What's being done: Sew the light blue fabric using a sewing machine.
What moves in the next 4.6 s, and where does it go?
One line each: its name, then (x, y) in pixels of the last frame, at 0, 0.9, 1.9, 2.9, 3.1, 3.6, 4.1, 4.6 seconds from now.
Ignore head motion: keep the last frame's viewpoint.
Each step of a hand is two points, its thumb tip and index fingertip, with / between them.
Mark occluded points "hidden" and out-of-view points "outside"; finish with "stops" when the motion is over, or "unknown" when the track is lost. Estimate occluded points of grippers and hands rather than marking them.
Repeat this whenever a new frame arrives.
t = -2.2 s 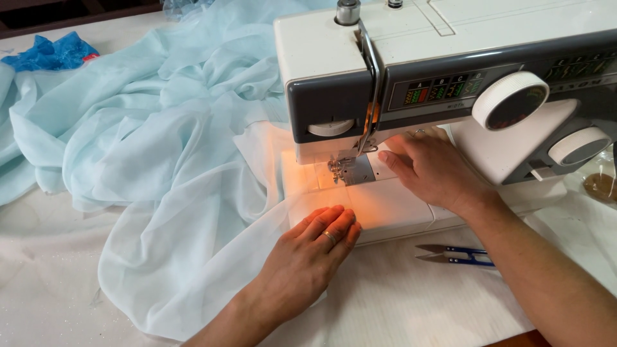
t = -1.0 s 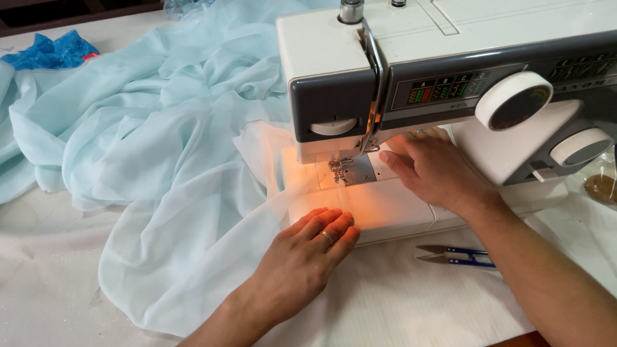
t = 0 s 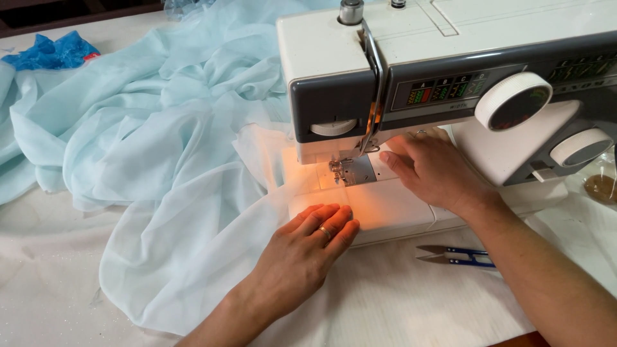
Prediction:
left hand: (326, 234)/(352, 223) (338, 232)/(351, 220) (345, 233)/(351, 213) (353, 251)/(355, 219) (357, 258)/(354, 216) (361, 263)/(354, 212) (362, 262)/(353, 210) (363, 264)/(354, 207)

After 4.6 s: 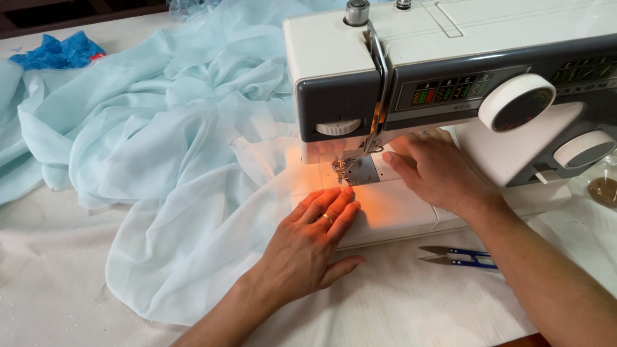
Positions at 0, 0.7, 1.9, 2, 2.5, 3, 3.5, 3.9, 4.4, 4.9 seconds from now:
light blue sheer fabric: (203, 165) (203, 165) (173, 147) (155, 145) (127, 153) (127, 169) (184, 197) (194, 186) (181, 193) (189, 188)
left hand: (365, 263)/(357, 206) (362, 258)/(356, 201) (119, 126)/(116, 126) (46, 119)/(51, 115) outside outside outside (79, 75)/outside (340, 227)/(356, 211) (325, 244)/(368, 228)
right hand: (390, 156)/(398, 163) (390, 157)/(402, 165) (314, 283)/(307, 247) (313, 279)/(302, 252) (244, 244)/(246, 215) (199, 237)/(184, 227) outside outside (378, 147)/(387, 143) (379, 152)/(405, 172)

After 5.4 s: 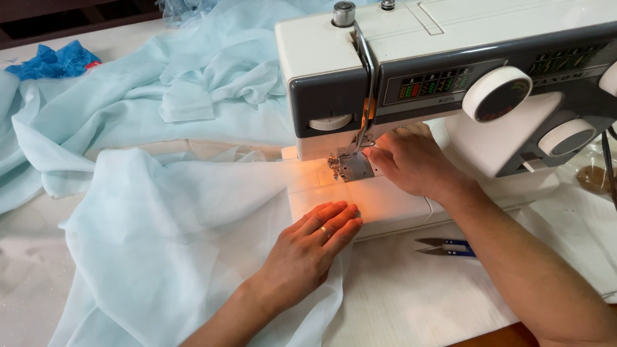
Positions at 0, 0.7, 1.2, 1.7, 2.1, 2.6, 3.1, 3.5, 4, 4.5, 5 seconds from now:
left hand: (313, 240)/(357, 222) (320, 233)/(349, 223) (323, 231)/(351, 221) (336, 230)/(356, 219) (336, 231)/(357, 219) (334, 230)/(357, 218) (329, 230)/(356, 214) (332, 228)/(355, 210) (334, 232)/(357, 215) stops

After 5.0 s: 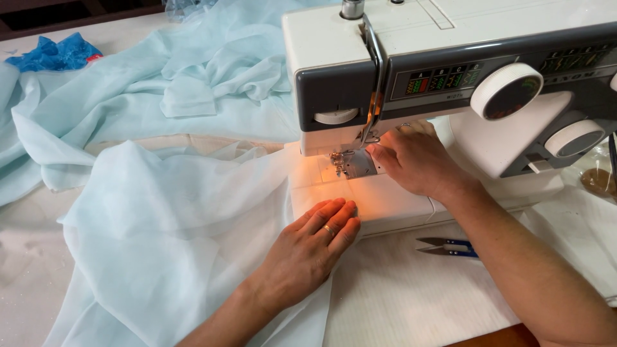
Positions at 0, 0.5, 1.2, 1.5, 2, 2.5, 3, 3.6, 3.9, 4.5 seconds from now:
left hand: (336, 232)/(355, 221) (337, 233)/(354, 220) (339, 234)/(357, 224) (336, 249)/(360, 232) (338, 254)/(358, 231) (337, 248)/(358, 226) (335, 241)/(358, 222) (345, 242)/(358, 222) (356, 251)/(358, 221) (356, 252)/(355, 223)

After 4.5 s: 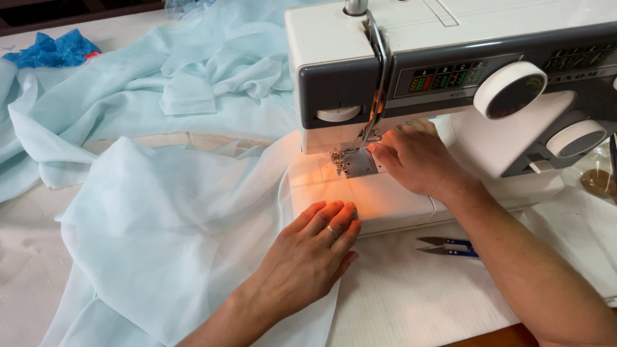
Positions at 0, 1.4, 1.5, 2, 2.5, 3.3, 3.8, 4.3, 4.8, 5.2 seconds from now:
left hand: (357, 252)/(356, 222) (364, 267)/(357, 222) (365, 269)/(358, 220) (366, 270)/(360, 219) (365, 268)/(360, 216) (364, 267)/(356, 213) (371, 271)/(354, 220) (338, 238)/(349, 219) (340, 227)/(347, 217) (332, 240)/(348, 211)

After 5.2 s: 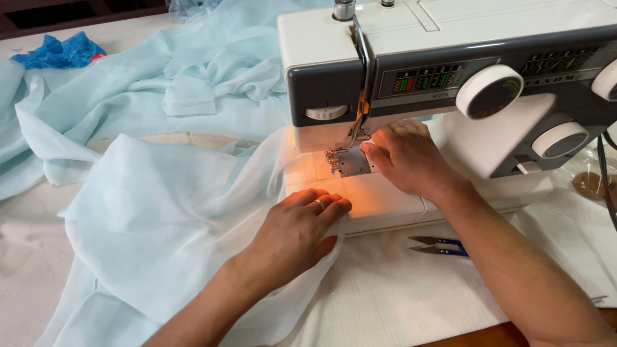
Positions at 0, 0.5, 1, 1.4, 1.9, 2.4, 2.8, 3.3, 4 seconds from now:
light blue sheer fabric: (185, 174) (185, 174) (184, 173) (185, 175) (185, 173) (184, 167) (183, 153) (190, 159) (196, 157)
left hand: (328, 239)/(344, 210) (323, 267)/(348, 213) (330, 248)/(357, 221) (365, 280)/(360, 225) (349, 252)/(358, 218) (373, 297)/(370, 264) (374, 233)/(372, 203) (366, 252)/(366, 217) (340, 230)/(353, 210)
right hand: (367, 146)/(386, 160) (369, 147)/(385, 160) (369, 147)/(387, 161) (370, 147)/(384, 163) (368, 147)/(386, 159) (229, 309)/(195, 275) (183, 204)/(178, 195) (363, 202)/(377, 212) (380, 143)/(404, 157)

